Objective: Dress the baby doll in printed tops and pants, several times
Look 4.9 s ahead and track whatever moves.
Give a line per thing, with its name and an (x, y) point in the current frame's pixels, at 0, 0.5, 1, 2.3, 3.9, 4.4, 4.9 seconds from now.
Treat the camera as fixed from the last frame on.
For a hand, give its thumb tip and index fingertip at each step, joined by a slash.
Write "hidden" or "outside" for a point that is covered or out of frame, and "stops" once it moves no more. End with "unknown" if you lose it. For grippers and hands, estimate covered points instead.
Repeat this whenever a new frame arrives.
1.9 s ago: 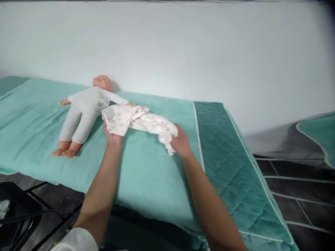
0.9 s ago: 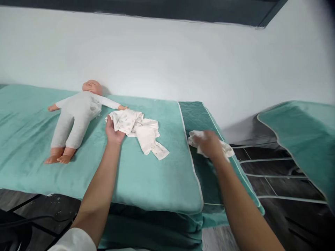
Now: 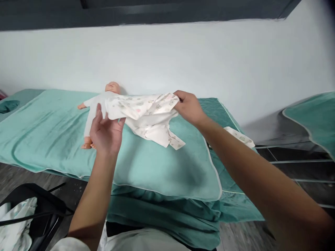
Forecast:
printed white baby top: (148, 115) (157, 125) (160, 121) (158, 130) (163, 125) (165, 125) (162, 124)
left hand: (102, 111)/(101, 101) (153, 102)/(154, 95) (130, 101)/(129, 97) (148, 117)/(145, 111) (150, 119)/(149, 117) (127, 130)/(128, 121) (119, 117)/(119, 111)
right hand: (170, 102)/(169, 103) (155, 106)/(154, 101) (194, 108)/(187, 105) (165, 119)/(170, 112) (182, 197)/(163, 219) (147, 120)/(144, 114) (143, 123)/(141, 113)

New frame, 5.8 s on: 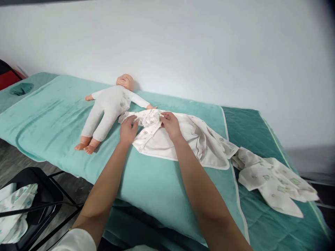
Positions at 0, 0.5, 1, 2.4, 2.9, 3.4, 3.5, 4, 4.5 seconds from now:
printed white baby top: (181, 138) (182, 140) (177, 142) (171, 134) stops
left hand: (137, 121)/(139, 117) (142, 145)/(143, 142) (154, 145)/(154, 144) (152, 146)/(154, 143) (150, 144)/(152, 141) stops
right hand: (160, 117)/(161, 115) (166, 123)/(163, 115) (169, 121)/(168, 115) (191, 160)/(191, 164) (223, 139)/(227, 138) (252, 139)/(256, 132) (242, 139)/(244, 131) (217, 139)/(218, 132) (197, 130)/(196, 126)

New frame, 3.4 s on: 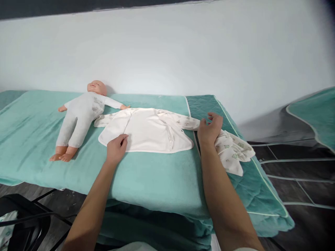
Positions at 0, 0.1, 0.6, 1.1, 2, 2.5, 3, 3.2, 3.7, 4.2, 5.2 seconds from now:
baby doll with white cloth body: (85, 107) (85, 107) (85, 107) (85, 107) (85, 107) (85, 107) (85, 107) (85, 107) (85, 110) (89, 105) (145, 121)
printed white baby top: (148, 130) (148, 130) (149, 130) (147, 130) (148, 131) (147, 131) (144, 132) (141, 136) stops
left hand: (125, 139)/(128, 137) (125, 139)/(128, 137) (125, 139)/(127, 137) (126, 139)/(128, 136) (125, 139)/(128, 136) (125, 138)/(128, 136) (109, 137)/(113, 134) (81, 132)/(85, 128) (71, 119)/(77, 121) (78, 110)/(86, 118) (134, 124)/(136, 129)
right hand: (205, 119)/(207, 113) (197, 121)/(198, 114) (182, 125)/(183, 119) (165, 121)/(164, 118) (176, 113)/(177, 115) (159, 124)/(159, 117) (153, 125)/(154, 117) (133, 121)/(135, 114) (97, 95)/(109, 91) (94, 88)/(102, 87) (145, 97)/(151, 93)

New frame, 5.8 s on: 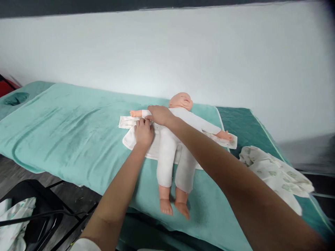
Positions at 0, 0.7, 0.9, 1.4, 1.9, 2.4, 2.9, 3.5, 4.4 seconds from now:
baby doll with white cloth body: (176, 131) (180, 134) (182, 132) (182, 129) (179, 132) (182, 129) (182, 127) (174, 127) hidden
printed white baby top: (154, 144) (152, 140) (152, 140) (152, 143) (153, 140) (151, 137) (152, 137) (162, 129) (165, 125)
left hand: (150, 126)/(150, 122) (140, 120)/(141, 120) (139, 118)/(139, 119) (149, 122)/(149, 123) (149, 122)/(149, 123) (142, 119)/(140, 119) (144, 117)/(145, 120) (169, 102)/(169, 105) (167, 147)/(166, 143)
right hand: (147, 116)/(150, 114) (149, 121)/(153, 118) (150, 122)/(155, 120) (153, 118)/(153, 116) (175, 114)/(174, 110) (206, 125)/(206, 122) (204, 125)/(204, 118) (193, 128)/(194, 116) unknown

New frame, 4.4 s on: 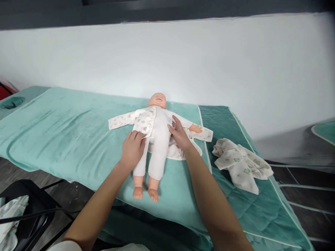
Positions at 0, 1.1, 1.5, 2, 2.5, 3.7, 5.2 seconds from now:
baby doll with white cloth body: hidden (153, 127) (153, 127) (153, 127) (153, 127) (146, 125) (151, 127)
printed white baby top: (145, 122) (147, 129) (146, 129) (148, 125) (151, 127) (168, 134) (154, 125)
left hand: (146, 141)/(146, 138) (112, 122)/(114, 115) (113, 124)/(116, 116) (122, 127)/(127, 117) (145, 121)/(150, 115) (171, 115)/(176, 114) (131, 138)/(133, 134)

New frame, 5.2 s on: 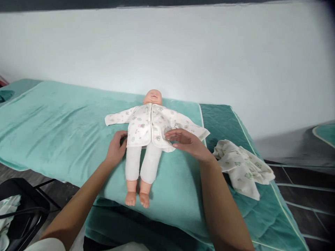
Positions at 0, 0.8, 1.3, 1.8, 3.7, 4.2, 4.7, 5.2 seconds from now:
baby doll with white cloth body: (149, 125) (149, 125) (149, 125) (149, 128) (152, 119) stops
printed white baby top: (152, 125) (151, 126) (148, 126) (150, 128) (149, 117) stops
printed white baby pants: (243, 166) (243, 166) (243, 166) (243, 166) (243, 166) (247, 166) (205, 154) (160, 141)
left hand: (127, 138)/(129, 134) (126, 147)/(126, 150) (124, 148)/(126, 148) (131, 128)/(135, 127) (29, 197)/(23, 196) unknown
right hand: (173, 145)/(168, 135) (171, 147)/(173, 144) (156, 150)/(149, 139) (174, 130)/(174, 130) (178, 135)/(183, 132) (199, 156)/(204, 148) unknown

